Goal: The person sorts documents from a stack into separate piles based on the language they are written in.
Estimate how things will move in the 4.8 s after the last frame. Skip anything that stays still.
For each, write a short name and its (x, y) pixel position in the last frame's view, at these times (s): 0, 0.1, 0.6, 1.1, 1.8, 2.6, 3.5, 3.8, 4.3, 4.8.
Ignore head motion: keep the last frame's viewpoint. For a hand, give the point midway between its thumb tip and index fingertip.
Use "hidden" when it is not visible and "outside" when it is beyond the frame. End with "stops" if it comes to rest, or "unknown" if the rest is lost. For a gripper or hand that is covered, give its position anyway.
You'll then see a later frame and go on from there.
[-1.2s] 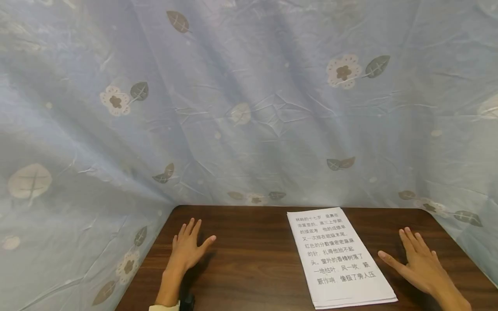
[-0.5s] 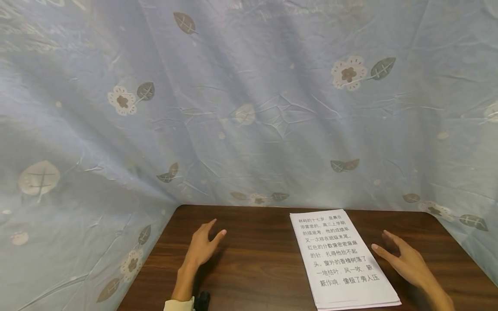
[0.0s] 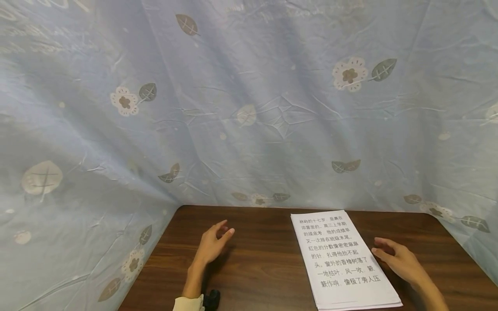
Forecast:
stack of printed papers: (340, 256) (340, 256) (335, 255) (322, 255) (302, 253) (294, 252) stops
sheet with Chinese text: (340, 255) (340, 255) (335, 254) (322, 254) (302, 252) (294, 251) (294, 250) (294, 249) stops
left hand: (230, 225) (231, 224) (238, 224) (243, 224) (254, 227) (261, 231) (264, 236) stops
right hand: (372, 242) (370, 243) (362, 244) (350, 245) (331, 246) (323, 245) stops

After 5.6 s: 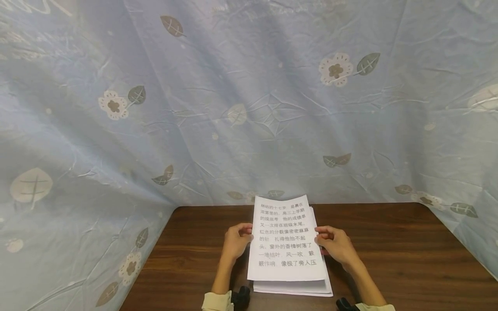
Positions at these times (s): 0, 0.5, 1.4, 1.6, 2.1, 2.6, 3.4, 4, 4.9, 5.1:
sheet with Chinese text: (284, 237) (268, 240) (244, 243) (239, 243) (230, 246) (225, 248) stops
left hand: (252, 231) (237, 233) (213, 237) (210, 238) (201, 241) (196, 242) (195, 242) (195, 242) (198, 239) (206, 238)
right hand: (314, 233) (297, 236) (273, 241) (269, 242) (259, 244) (254, 245) (252, 247) (252, 248) (256, 245) (262, 244)

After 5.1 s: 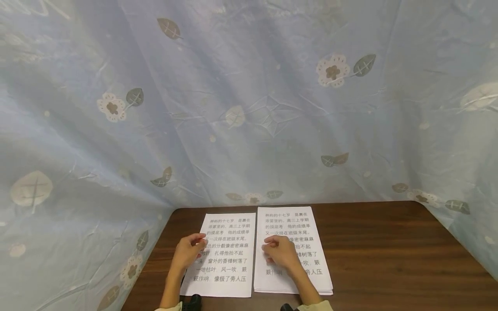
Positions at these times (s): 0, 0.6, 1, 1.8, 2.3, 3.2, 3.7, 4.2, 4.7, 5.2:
sheet with Chinese text: (289, 246) (289, 246) (289, 246) (289, 246) (289, 246) (288, 245) (288, 244) (287, 243) (286, 243) (278, 242)
left hand: (206, 239) (235, 235) (249, 233) (256, 232) (256, 235) (258, 235) (259, 236) (258, 236) (256, 235) (247, 234)
right hand: (262, 244) (289, 241) (307, 238) (320, 241) (318, 242) (316, 240) (316, 239) (317, 239) (315, 238) (307, 237)

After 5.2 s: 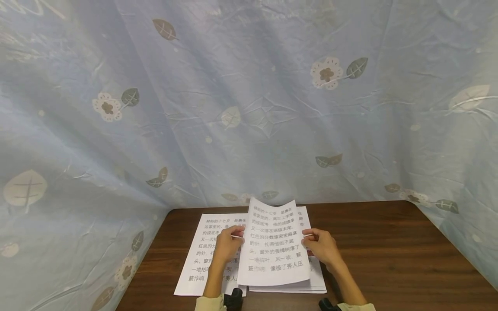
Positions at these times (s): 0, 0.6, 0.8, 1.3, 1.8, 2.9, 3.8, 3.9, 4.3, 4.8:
sheet with Chinese text: (273, 242) (259, 244) (254, 245) (239, 248) (228, 248) (219, 250) stops
left hand: (243, 234) (229, 235) (224, 236) (209, 239) (198, 241) (190, 245) (190, 245) (189, 245) (193, 242) (213, 238)
right hand: (301, 237) (287, 240) (282, 241) (267, 244) (257, 246) (247, 247) (247, 248) (248, 247) (261, 242) (285, 241)

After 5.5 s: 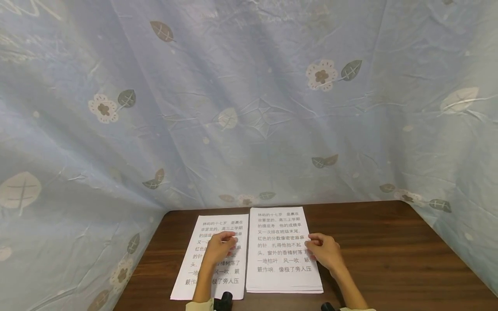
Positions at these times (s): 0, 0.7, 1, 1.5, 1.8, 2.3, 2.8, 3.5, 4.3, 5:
sheet with Chinese text: (280, 245) (280, 245) (280, 245) (280, 245) (281, 245) (281, 244) (282, 243) (273, 242) (256, 243) (240, 245)
left hand: (236, 235) (249, 235) (248, 236) (249, 238) (251, 239) (251, 237) (253, 236) (243, 236) (226, 238) (209, 242)
right hand: (306, 239) (315, 241) (313, 241) (310, 241) (309, 242) (308, 241) (308, 241) (301, 240) (283, 243) (269, 244)

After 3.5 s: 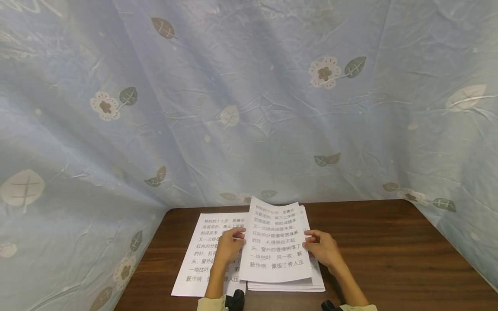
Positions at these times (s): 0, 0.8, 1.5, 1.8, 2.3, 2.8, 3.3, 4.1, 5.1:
sheet with Chinese text: (275, 240) (257, 241) (241, 243) (234, 244) (224, 246) (217, 247) (217, 248) (219, 253) (219, 253)
left hand: (245, 234) (227, 236) (211, 240) (203, 241) (194, 243) (187, 245) (188, 245) (186, 244) (206, 235)
right hand: (303, 239) (285, 242) (271, 243) (263, 245) (253, 246) (245, 248) (245, 248) (251, 245) (289, 237)

